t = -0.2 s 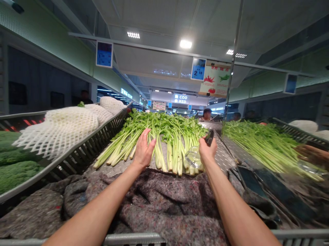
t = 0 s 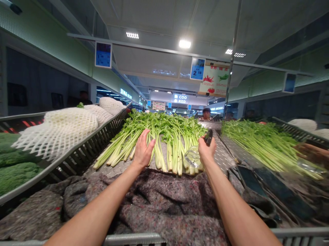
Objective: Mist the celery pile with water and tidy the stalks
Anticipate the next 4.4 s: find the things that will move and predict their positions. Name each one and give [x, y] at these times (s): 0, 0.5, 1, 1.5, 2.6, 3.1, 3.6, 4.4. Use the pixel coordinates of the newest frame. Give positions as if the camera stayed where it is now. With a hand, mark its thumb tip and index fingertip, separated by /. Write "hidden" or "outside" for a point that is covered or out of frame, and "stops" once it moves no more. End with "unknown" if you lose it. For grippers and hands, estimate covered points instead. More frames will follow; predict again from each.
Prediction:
clear spray bottle with black trigger: [198, 151] [194, 152] [191, 154] [187, 155] [183, 156] [196, 153] [198, 152] [191, 155]
right hand: [201, 138]/[203, 137] [196, 139]/[198, 136] [192, 140]/[193, 136] [187, 141]/[187, 137] [182, 143]/[182, 139] [198, 138]/[199, 136] [200, 138]/[202, 136] [191, 139]/[191, 137]

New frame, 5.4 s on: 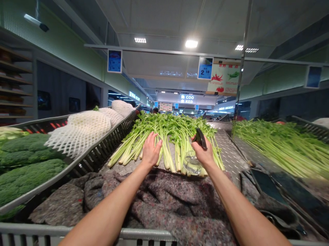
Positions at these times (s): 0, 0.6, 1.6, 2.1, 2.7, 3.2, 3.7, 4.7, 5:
clear spray bottle with black trigger: [194, 156] [190, 157] [171, 154] [166, 159] [170, 157] [172, 154] [175, 156] stops
left hand: [160, 141]/[159, 135] [158, 140]/[157, 134] [147, 135]/[144, 131] [144, 135]/[141, 130] [142, 135]/[140, 131] [143, 135]/[140, 130] [146, 136]/[144, 131] [151, 136]/[148, 131] [151, 137]/[147, 130]
right hand: [193, 142]/[193, 138] [188, 145]/[187, 140] [170, 140]/[170, 137] [165, 145]/[164, 139] [169, 143]/[168, 136] [172, 141]/[171, 133] [173, 142]/[172, 137] [175, 141]/[174, 135] [175, 140]/[175, 134]

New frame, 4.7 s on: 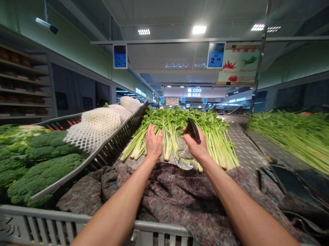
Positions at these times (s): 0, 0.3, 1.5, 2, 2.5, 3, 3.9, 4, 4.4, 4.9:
clear spray bottle with black trigger: [186, 149] [186, 148] [182, 155] [191, 150] [194, 148] [194, 149] [205, 152] [205, 156] [212, 157] [213, 154]
left hand: [160, 131]/[157, 125] [160, 131]/[156, 125] [156, 130]/[154, 125] [160, 131]/[158, 126] [161, 132]/[160, 126] [162, 132]/[160, 126] [176, 131]/[171, 125] [176, 134]/[172, 128] [174, 137]/[171, 131] [178, 137]/[173, 129]
right hand: [185, 135]/[184, 129] [186, 135]/[185, 128] [180, 139]/[178, 133] [192, 132]/[191, 128] [194, 132]/[194, 128] [195, 134]/[196, 131] [204, 135]/[204, 133] [206, 138]/[205, 136] [213, 140]/[211, 137] [215, 138]/[215, 134]

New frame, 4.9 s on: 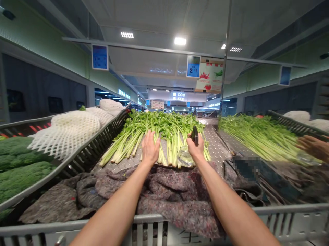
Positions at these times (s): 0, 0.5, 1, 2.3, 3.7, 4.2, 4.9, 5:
clear spray bottle with black trigger: [188, 152] [189, 152] [194, 150] [194, 147] [180, 151] [179, 151] [188, 146] [188, 146]
right hand: [189, 138]/[190, 135] [190, 138]/[190, 136] [195, 136]/[196, 134] [197, 135]/[199, 132] [180, 138]/[180, 134] [181, 136]/[182, 132] [190, 134]/[191, 130] [190, 134]/[190, 130]

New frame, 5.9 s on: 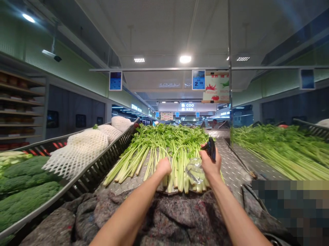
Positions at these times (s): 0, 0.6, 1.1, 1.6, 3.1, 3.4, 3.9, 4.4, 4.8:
clear spray bottle with black trigger: [199, 165] [198, 166] [199, 164] [200, 165] [208, 166] [207, 167] [202, 167] [190, 173] [168, 163]
leafy celery stalk: [165, 162] [171, 165] hidden hidden [170, 165] [170, 165] [170, 165] [170, 165] hidden
left hand: [168, 170]/[167, 161] [175, 162]/[171, 156] unknown
right hand: [202, 151]/[204, 145] [200, 152]/[201, 146] [203, 150]/[204, 145] [203, 150]/[205, 144] [208, 150]/[210, 145] [207, 151]/[209, 147] [203, 151]/[205, 147] [190, 156]/[191, 153] [170, 149]/[170, 144]

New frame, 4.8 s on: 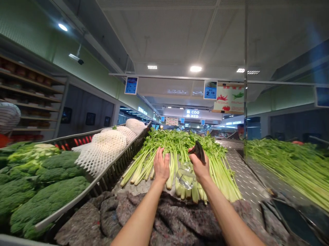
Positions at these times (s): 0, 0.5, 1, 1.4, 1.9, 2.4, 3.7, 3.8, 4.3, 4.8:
clear spray bottle with black trigger: [189, 169] [185, 181] [184, 183] [184, 184] [187, 178] [201, 177] stops
left hand: [166, 154]/[164, 148] [163, 157]/[160, 152] [158, 156]/[156, 151] [158, 154]/[155, 149] [161, 153]/[159, 148] [166, 155]/[164, 149] [170, 155]/[168, 148] [171, 154]/[169, 148] [174, 159]/[173, 151] [171, 168]/[170, 157]
right hand: [191, 155]/[190, 150] [185, 164]/[185, 158] unknown

